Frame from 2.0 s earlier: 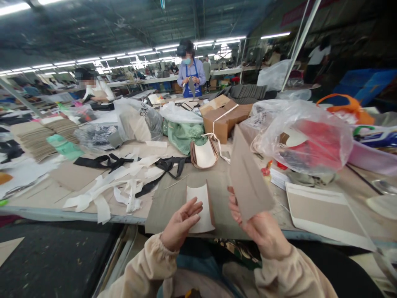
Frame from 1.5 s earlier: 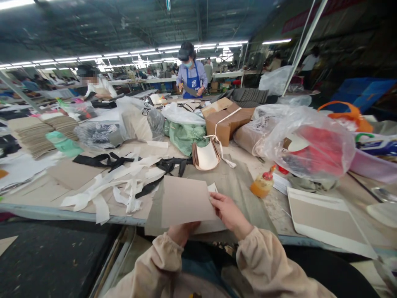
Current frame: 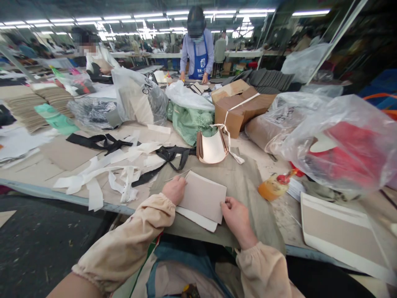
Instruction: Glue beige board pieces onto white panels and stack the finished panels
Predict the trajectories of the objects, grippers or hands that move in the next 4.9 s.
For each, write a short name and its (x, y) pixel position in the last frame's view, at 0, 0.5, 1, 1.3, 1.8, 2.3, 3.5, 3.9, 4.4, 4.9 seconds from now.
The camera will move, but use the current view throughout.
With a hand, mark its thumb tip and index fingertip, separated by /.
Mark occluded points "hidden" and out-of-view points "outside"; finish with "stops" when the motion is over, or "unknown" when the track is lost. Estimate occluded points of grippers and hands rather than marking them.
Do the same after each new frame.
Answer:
beige board piece: (202, 197) (200, 203) (201, 206) (201, 205) (201, 205) (201, 205) (201, 206) (210, 206) (215, 209) (211, 208)
white panel: (200, 201) (200, 209) (201, 211) (201, 211) (201, 211) (201, 211) (202, 213) (212, 213) (216, 216) (212, 213)
left hand: (185, 183)/(183, 186) (180, 193)/(178, 199) (181, 200)/(177, 204) (181, 198)/(177, 202) (182, 200)/(177, 202) (181, 201)/(177, 198) (183, 202)/(178, 201) (188, 200)/(181, 199) (193, 203)/(185, 199) (195, 200)/(183, 184)
right hand: (224, 203)/(221, 202) (223, 202)/(221, 200) (223, 202)/(223, 199) (223, 202)/(223, 200) (223, 203)/(223, 200) (222, 204)/(221, 202) (224, 202)/(224, 206) (238, 206)/(236, 205) (241, 210)/(238, 211) (232, 206)/(233, 212)

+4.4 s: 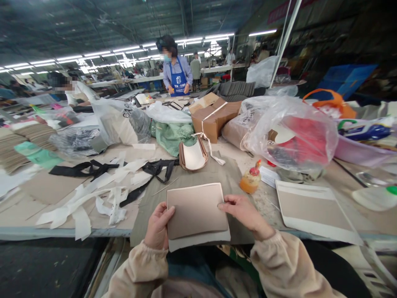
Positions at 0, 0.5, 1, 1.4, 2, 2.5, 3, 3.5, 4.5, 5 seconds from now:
left hand: (174, 209)/(169, 207) (181, 207)/(170, 195) (180, 217)/(180, 205) (182, 220)/(188, 213) (197, 236)/(193, 215) (198, 238)/(194, 219) (198, 241)/(193, 200) (199, 241)/(193, 201) (196, 232)/(190, 208) (190, 225)/(188, 206)
right hand: (220, 207)/(219, 209) (217, 206)/(218, 211) (218, 207)/(217, 210) (218, 208)/(218, 210) (217, 206)/(217, 201) (218, 206)/(218, 202) (218, 206)/(217, 202) (217, 205)/(217, 202) (216, 205)/(218, 202) (216, 206)/(222, 206)

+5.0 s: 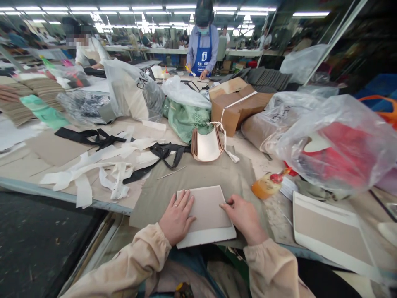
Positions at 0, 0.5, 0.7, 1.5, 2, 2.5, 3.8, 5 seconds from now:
beige board piece: (204, 209) (202, 209) (200, 209) (200, 208) (200, 208) (208, 207) (203, 201) (204, 200)
white panel: (205, 216) (203, 215) (201, 215) (201, 213) (200, 214) (208, 213) (203, 206) (204, 205)
left hand: (193, 217)/(194, 198) (193, 214)/(194, 197) (206, 223)/(207, 205) (194, 230)/(192, 203) (182, 204)/(171, 188) (185, 202)/(185, 195) (185, 198)/(186, 187) (201, 221)/(202, 202)
right hand: (224, 204)/(229, 206) (223, 205)/(218, 198) (223, 206)/(217, 199) (222, 205)/(220, 196) (222, 203)/(223, 191) (232, 201)/(224, 199) (223, 196)/(229, 187) (199, 216)/(201, 195)

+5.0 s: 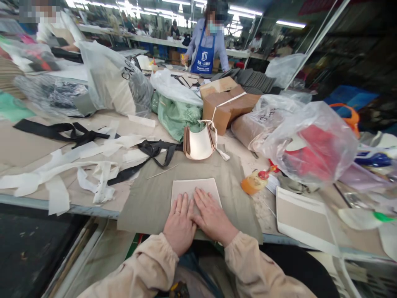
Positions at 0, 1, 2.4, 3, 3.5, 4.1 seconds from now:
beige board piece: (197, 199) (205, 202) (198, 199) stops
white panel: (197, 204) (206, 208) (198, 205) stops
left hand: (193, 220)/(194, 201) (184, 208)/(182, 203) (179, 204)/(178, 191) (187, 209)/(194, 198) (189, 213)/(194, 198) (204, 241)/(200, 203)
right hand: (192, 214)/(193, 193) (217, 201)/(216, 192) (212, 201)/(220, 188) (201, 200)/(199, 189) (204, 204)/(208, 187) (207, 204)/(210, 188)

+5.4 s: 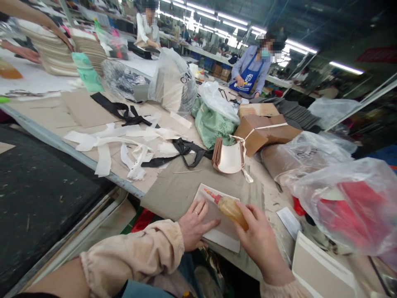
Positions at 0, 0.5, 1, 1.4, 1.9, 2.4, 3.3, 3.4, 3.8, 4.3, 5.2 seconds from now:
amber glue bottle with red nozzle: (231, 209) (225, 207) (232, 212) (258, 226) (251, 223) (238, 216) (270, 204) stops
left hand: (208, 247)/(220, 219) (207, 247)/(220, 219) (206, 247)/(221, 219) (208, 246)/(221, 219) (208, 246)/(221, 219) (207, 246)/(220, 219) (212, 252)/(222, 219) (212, 247)/(221, 218) (211, 223)/(214, 205) (205, 203)/(195, 184) (211, 205)/(207, 201)
right hand: (239, 220)/(236, 203) (234, 216)/(228, 201) (243, 222)/(234, 208) (266, 236)/(262, 222) (258, 233)/(255, 219) (246, 226)/(243, 212) (264, 207)/(269, 202) (263, 208)/(268, 203) (259, 208)/(277, 200) (257, 219)/(253, 218) (250, 218)/(245, 213)

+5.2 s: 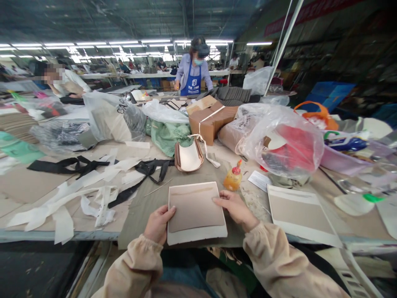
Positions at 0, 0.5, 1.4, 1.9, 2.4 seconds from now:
amber glue bottle with red nozzle: (233, 178) (233, 178) (233, 178) (233, 177) (226, 192)
left hand: (179, 208)/(178, 206) (177, 208)/(179, 206) (179, 210)/(171, 195) (220, 250)/(212, 214) (217, 254)/(212, 215)
right hand: (215, 200)/(214, 198) (214, 199)/(214, 197) (234, 194)/(241, 200) (225, 184)/(235, 172) (239, 195)/(228, 185)

